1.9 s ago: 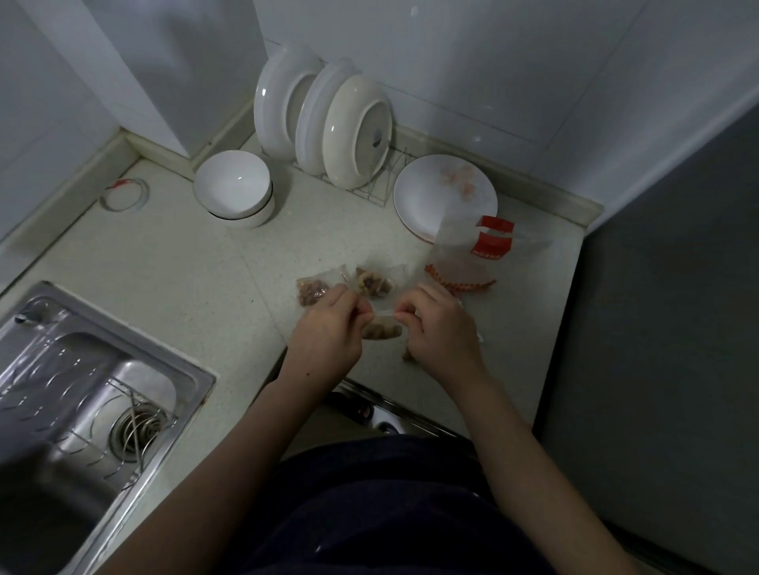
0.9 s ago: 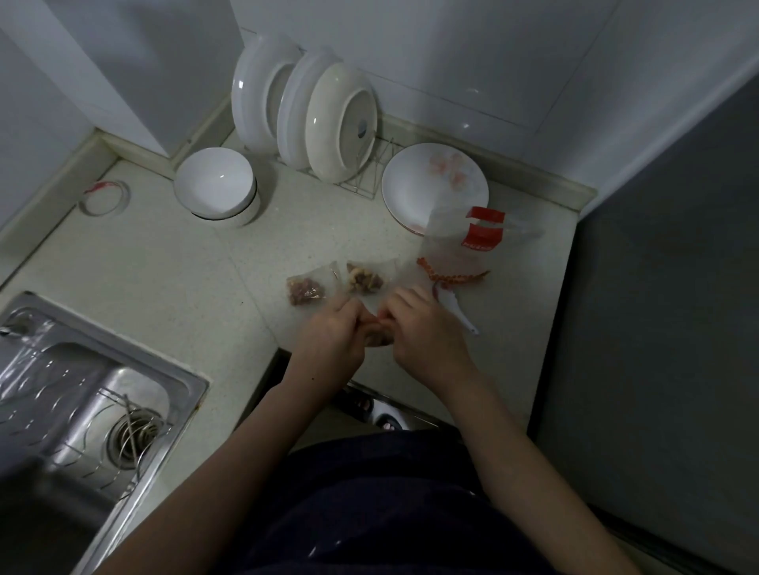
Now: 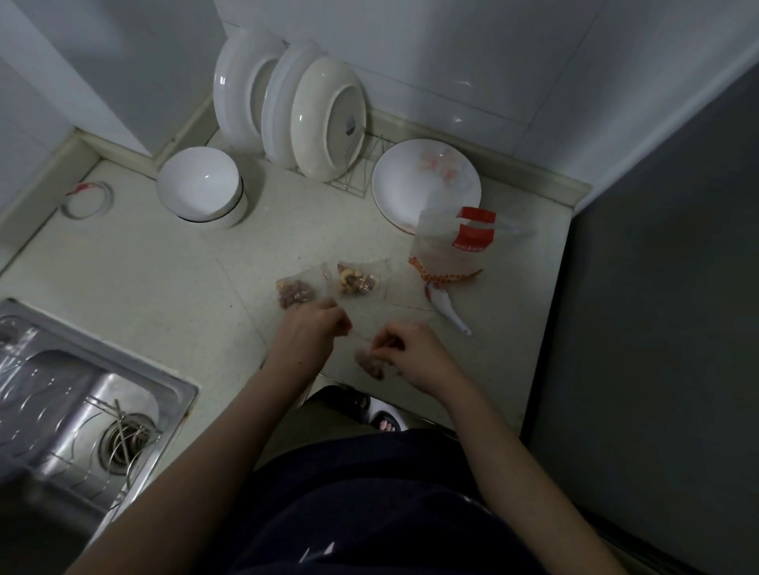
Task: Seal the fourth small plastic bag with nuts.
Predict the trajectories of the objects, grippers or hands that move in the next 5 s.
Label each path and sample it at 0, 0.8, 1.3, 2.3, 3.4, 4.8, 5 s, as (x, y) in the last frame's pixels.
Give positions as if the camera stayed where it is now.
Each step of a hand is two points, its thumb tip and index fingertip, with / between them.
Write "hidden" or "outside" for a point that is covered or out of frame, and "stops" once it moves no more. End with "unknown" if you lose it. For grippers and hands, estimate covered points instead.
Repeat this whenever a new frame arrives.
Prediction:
small zip bag of brown nuts: (371, 359) (383, 342) stops
small zip bag of reddish nuts: (299, 289) (306, 272) (361, 323) (369, 324) (370, 334) (392, 339) (394, 337)
left hand: (336, 330)/(344, 328) (310, 294)/(302, 276) (346, 313)/(342, 301) (347, 320)/(346, 322) (366, 324)/(356, 327) (349, 292)/(363, 271) (366, 285)/(400, 268)
right hand: (373, 353)/(372, 351) (390, 320)/(388, 316) (380, 309)/(382, 307) (390, 312)/(395, 316) (377, 322)/(380, 327) (401, 317)/(395, 316) (403, 313)/(399, 313)

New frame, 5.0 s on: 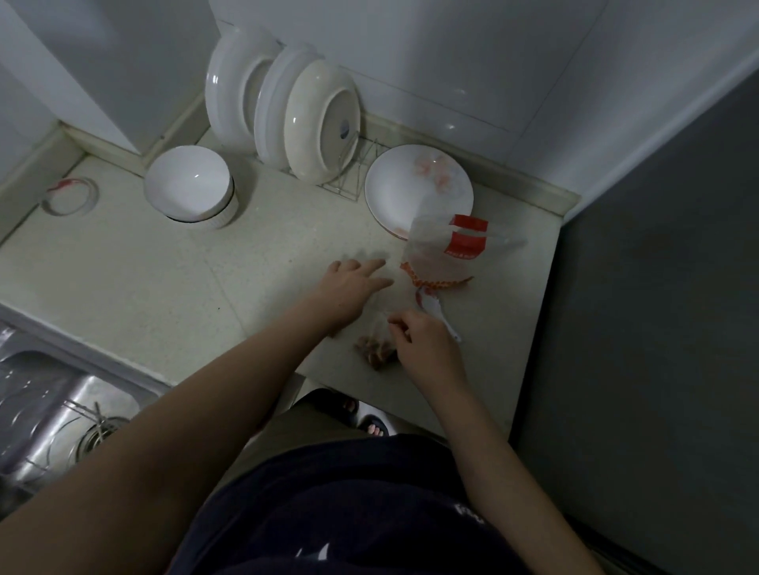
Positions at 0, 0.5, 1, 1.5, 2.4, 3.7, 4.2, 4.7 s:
small zip bag of mixed nuts with cashews: (345, 296) (331, 320) (359, 317) (361, 328) (348, 344) (358, 338) (353, 332) (318, 306)
left hand: (357, 290)/(391, 274) (354, 267)/(359, 268) (356, 305)/(351, 302) (341, 323)/(335, 319) (343, 330)/(338, 330) (356, 331)/(353, 330) (363, 342)/(353, 323) (335, 319)/(321, 314)
right hand: (394, 319)/(390, 320) (394, 321)/(388, 318) (374, 307)/(373, 292) (385, 314)/(378, 321) (373, 326)/(374, 333) (369, 324)/(369, 332) (374, 324)/(373, 326) (418, 345)/(425, 346)

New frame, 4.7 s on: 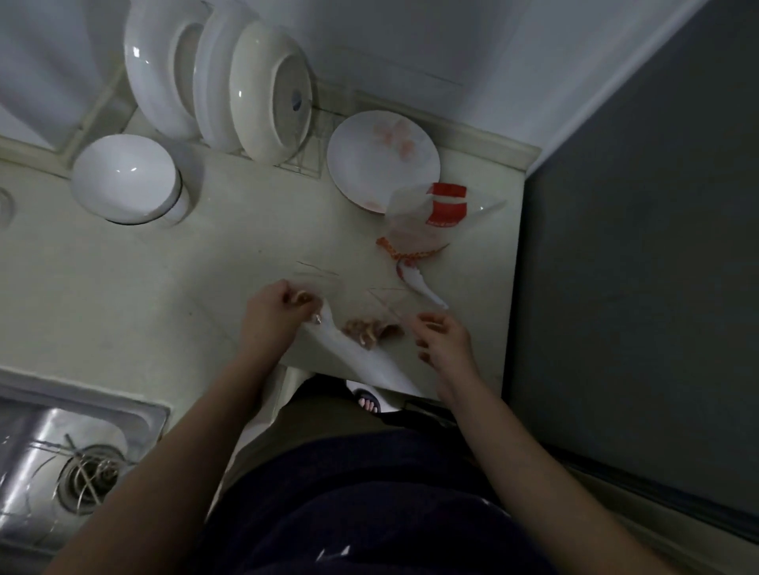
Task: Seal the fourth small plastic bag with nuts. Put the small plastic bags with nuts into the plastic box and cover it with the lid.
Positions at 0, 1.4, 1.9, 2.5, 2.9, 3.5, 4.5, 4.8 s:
small zip bag of brown nuts: (370, 330) (414, 407) (391, 523) outside outside outside hidden hidden
small zip bag of mixed nuts with cashews: (307, 296) (284, 416) outside outside outside outside hidden hidden
left hand: (319, 305)/(304, 302) (297, 416)/(289, 405) outside outside outside outside unknown
right hand: (409, 318)/(416, 318) (413, 396)/(416, 379) (388, 517)/(379, 501) outside outside outside unknown

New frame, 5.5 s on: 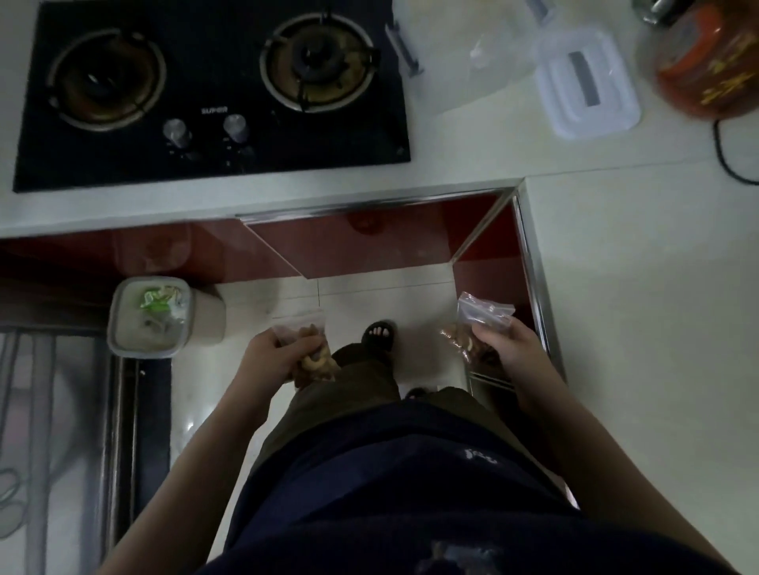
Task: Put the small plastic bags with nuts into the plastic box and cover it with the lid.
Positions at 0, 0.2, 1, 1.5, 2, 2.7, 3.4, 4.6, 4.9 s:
small zip bag of brown nuts: (476, 328) (480, 293) (553, 64) (467, 37) (471, 80) stops
small zip bag of mixed nuts with cashews: (308, 350) (320, 292) (423, 73) (447, 42) (448, 78) (440, 79) stops
white box lid with grey handle: (586, 81) (586, 81) (586, 81) (586, 81) (586, 81) (580, 88) (577, 95) (588, 169) (622, 118)
left hand: (319, 338)/(320, 350) (330, 274)/(326, 293) (444, 47)/(440, 66) (458, 14)/(451, 30) (443, 46)/(437, 34) (430, 53)/(407, 4) (451, 42)/(447, 3) (573, 108)/(556, 92) (601, 40)/(602, 9)
right hand: (472, 326)/(470, 316) (481, 288)/(479, 278) (557, 52)/(556, 48) (465, 43)/(475, 27) outside/(514, 9) (594, 83)/(606, 79) (614, 115)/(645, 123) (621, 192)/(658, 194) (671, 135)/(700, 129)

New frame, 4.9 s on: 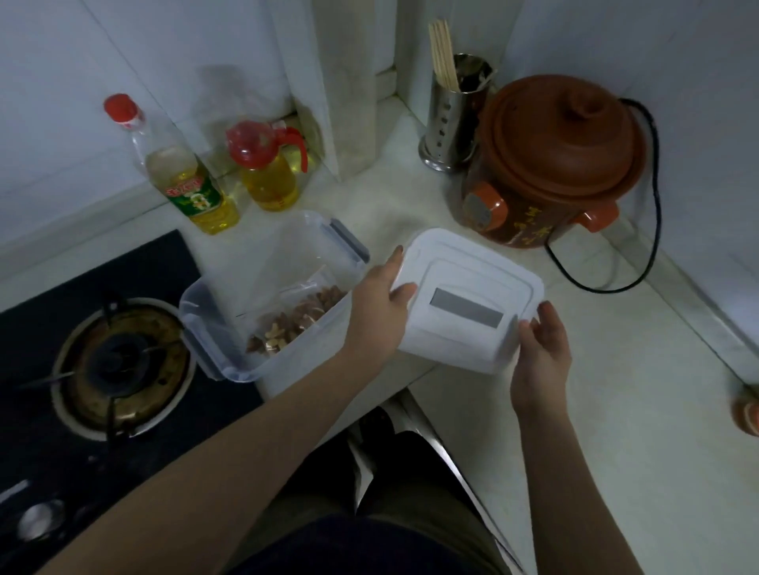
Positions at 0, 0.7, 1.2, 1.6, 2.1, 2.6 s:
white box lid with grey handle: (467, 305) (274, 288) (281, 286) (274, 263) (267, 238) (266, 239)
clear plastic box with grey latches: (275, 299) (275, 299) (299, 315) (286, 287) (278, 264) (276, 264)
left hand: (407, 282)/(395, 246) (208, 340)/(198, 323) (218, 331)/(197, 306) (205, 294)/(200, 279) (198, 267)/(156, 260) (196, 270)/(198, 279)
right hand: (519, 323)/(541, 304) (332, 254)/(319, 220) (338, 255)/(320, 230) (340, 239)/(334, 230) (326, 207)/(358, 189) (328, 207)/(345, 213)

